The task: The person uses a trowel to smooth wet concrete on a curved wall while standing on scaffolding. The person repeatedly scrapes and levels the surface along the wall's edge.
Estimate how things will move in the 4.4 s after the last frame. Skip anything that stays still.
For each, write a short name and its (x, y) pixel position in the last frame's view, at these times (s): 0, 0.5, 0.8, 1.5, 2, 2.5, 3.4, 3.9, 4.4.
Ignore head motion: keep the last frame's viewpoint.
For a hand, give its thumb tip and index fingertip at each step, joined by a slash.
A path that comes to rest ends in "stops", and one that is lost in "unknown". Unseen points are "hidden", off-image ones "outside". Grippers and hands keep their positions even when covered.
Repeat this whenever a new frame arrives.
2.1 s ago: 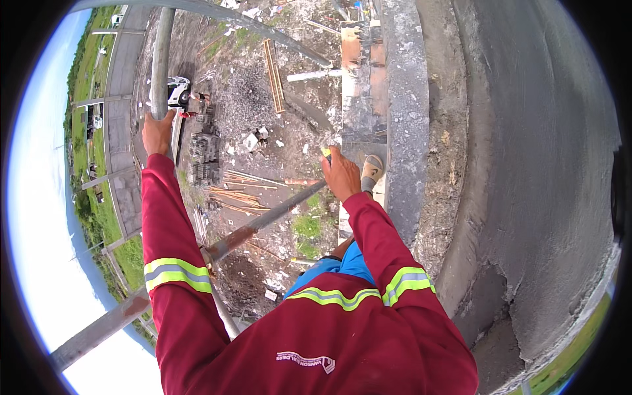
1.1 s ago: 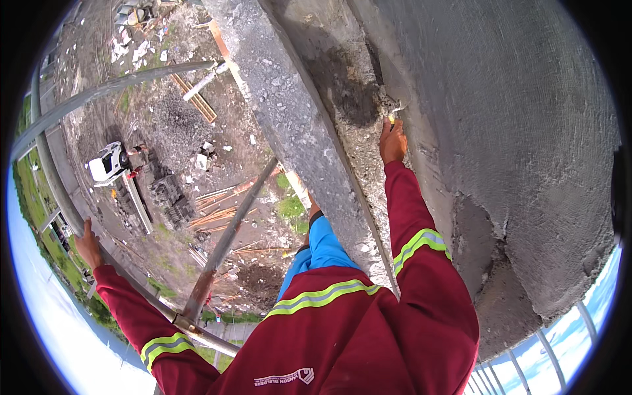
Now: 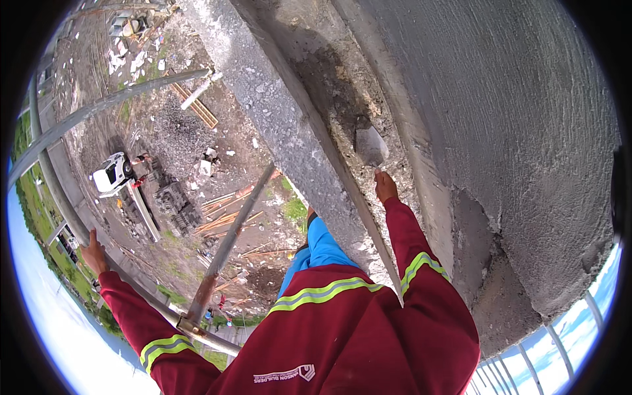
pointed steel trowel with yellow and black handle: (373, 154) (381, 136) (383, 117) (355, 120) (374, 86) (359, 66) (346, 93) (350, 123) (370, 104)
right hand: (375, 168)/(375, 179) (378, 158)/(382, 163) (381, 142)/(390, 144) (361, 147)/(370, 140) (375, 120)/(383, 113) (363, 100)/(373, 98) (352, 118)/(362, 116) (367, 145)/(363, 156) (374, 132)/(379, 135)

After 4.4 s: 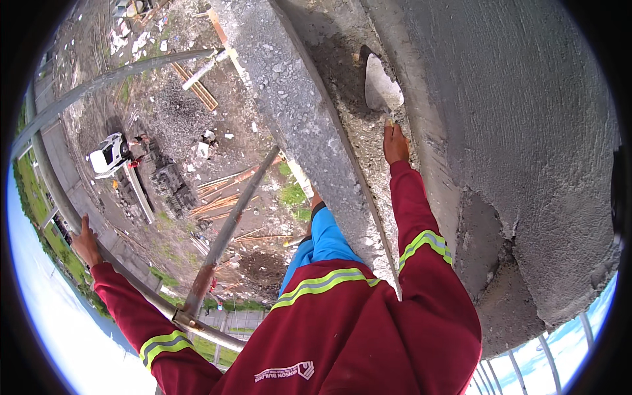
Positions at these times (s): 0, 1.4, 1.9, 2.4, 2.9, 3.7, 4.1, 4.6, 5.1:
pointed steel trowel with yellow and black handle: (384, 95) (347, 77) (358, 76) (353, 34) (208, 120) (362, 44) (352, 70) (357, 74) (375, 105)
left hand: (84, 215)/(84, 227) (85, 214)/(85, 228) (90, 211)/(87, 216) stops
right hand: (387, 124)/(390, 127) (348, 102)/(355, 100) (371, 97)/(369, 105) (397, 77)/(374, 78) (231, 146)/(238, 127) (372, 70)/(383, 71) (357, 103)/(364, 95) (363, 99)/(366, 111) (383, 137)/(392, 131)

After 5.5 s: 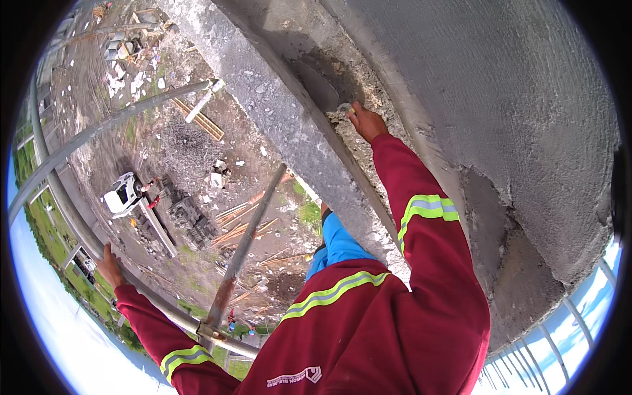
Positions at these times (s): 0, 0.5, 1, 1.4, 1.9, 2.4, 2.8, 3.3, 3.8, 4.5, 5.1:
pointed steel trowel with yellow and black handle: (329, 97) (330, 103) (339, 94) (328, 90) (346, 86) (359, 126) (361, 127) (357, 132) (301, 79) (244, 23) outside
left hand: (106, 243)/(106, 250) (107, 242)/(109, 253) (106, 242)/(108, 251) (106, 243)/(108, 251) (106, 242)/(108, 250) (106, 242)/(107, 252) (106, 242)/(107, 250) (106, 242)/(107, 249) (109, 239)/(106, 248) (113, 239)/(109, 248) (117, 227)/(113, 237)
right hand: (350, 112)/(357, 106) (353, 118)/(362, 114) (352, 114)/(362, 111) (347, 111)/(359, 109) (363, 112)/(373, 107) (371, 155)/(374, 145) (374, 156)/(377, 146) (376, 155)/(378, 144) (311, 155)/(312, 126) (252, 83)/(269, 68) (280, 28)/(292, 32)

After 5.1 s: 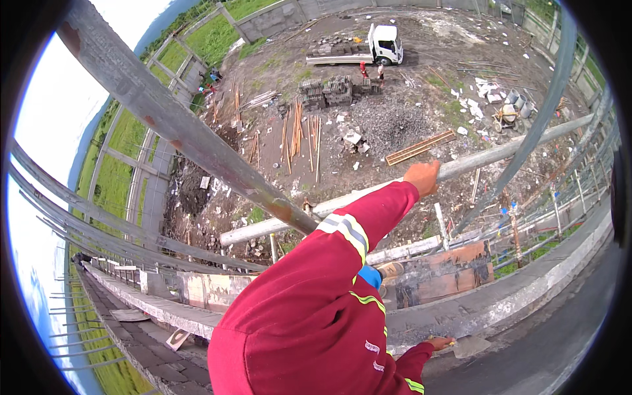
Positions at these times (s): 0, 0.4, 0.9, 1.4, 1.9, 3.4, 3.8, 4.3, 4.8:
pointed steel trowel with yellow and black handle: (467, 347) (468, 346) (466, 355) (467, 354) (466, 354) (461, 353) (464, 349) (457, 347) (444, 352)
left hand: (436, 186)/(432, 169) (436, 183)/(434, 171) (436, 179)/(435, 170) (437, 180)/(437, 169) (438, 178)/(438, 169) (437, 183)/(434, 167) (433, 185)/(427, 166) (469, 162)/(461, 149) (465, 151)/(458, 138)
right hand: (455, 339)/(450, 337) (459, 338)/(451, 336) (465, 335)/(457, 331) (467, 334)/(460, 331) (467, 336)/(461, 335) (463, 342)/(459, 338) (460, 340)/(453, 337) (446, 341)/(440, 338) (435, 348)/(430, 352)

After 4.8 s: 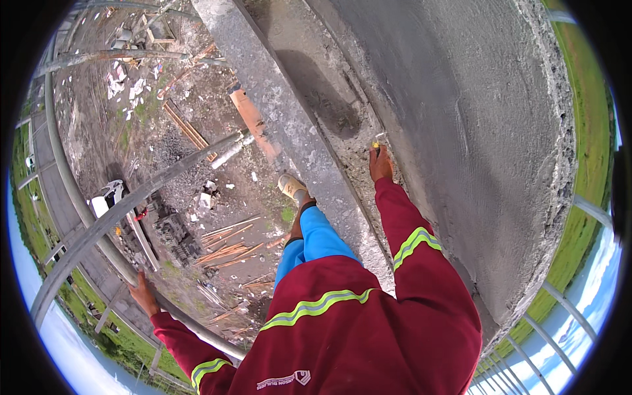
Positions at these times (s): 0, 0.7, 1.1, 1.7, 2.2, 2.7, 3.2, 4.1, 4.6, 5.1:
pointed steel trowel with yellow and black handle: (376, 125) (377, 127) (381, 134) (383, 151) (368, 132) (343, 96) (356, 106) (324, 100) (364, 174) (362, 168)
right hand: (372, 147)/(379, 146) (373, 144)/(377, 147) (379, 157)/(383, 159) (374, 175)/(376, 180) (364, 155)/(369, 160) (349, 117)/(354, 122) (359, 130)/(368, 129) (348, 126)/(349, 124) (373, 195)/(373, 202) (372, 188)/(373, 197)

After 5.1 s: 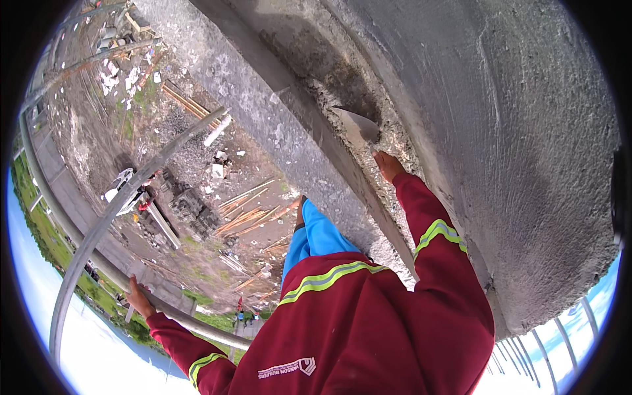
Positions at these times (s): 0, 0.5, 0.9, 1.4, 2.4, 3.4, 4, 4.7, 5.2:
pointed steel trowel with yellow and black handle: (361, 130) (357, 128) (352, 123) (322, 106) (340, 69) (332, 97) (222, 205) (383, 74) (337, 46)
right hand: (374, 153)/(377, 162) (372, 151)/(373, 164) (370, 140)/(375, 155) (345, 179)/(338, 183) (347, 101)/(356, 98) (357, 116)/(360, 131) (258, 228)/(259, 212) (379, 110)/(390, 105) (337, 73)/(348, 73)

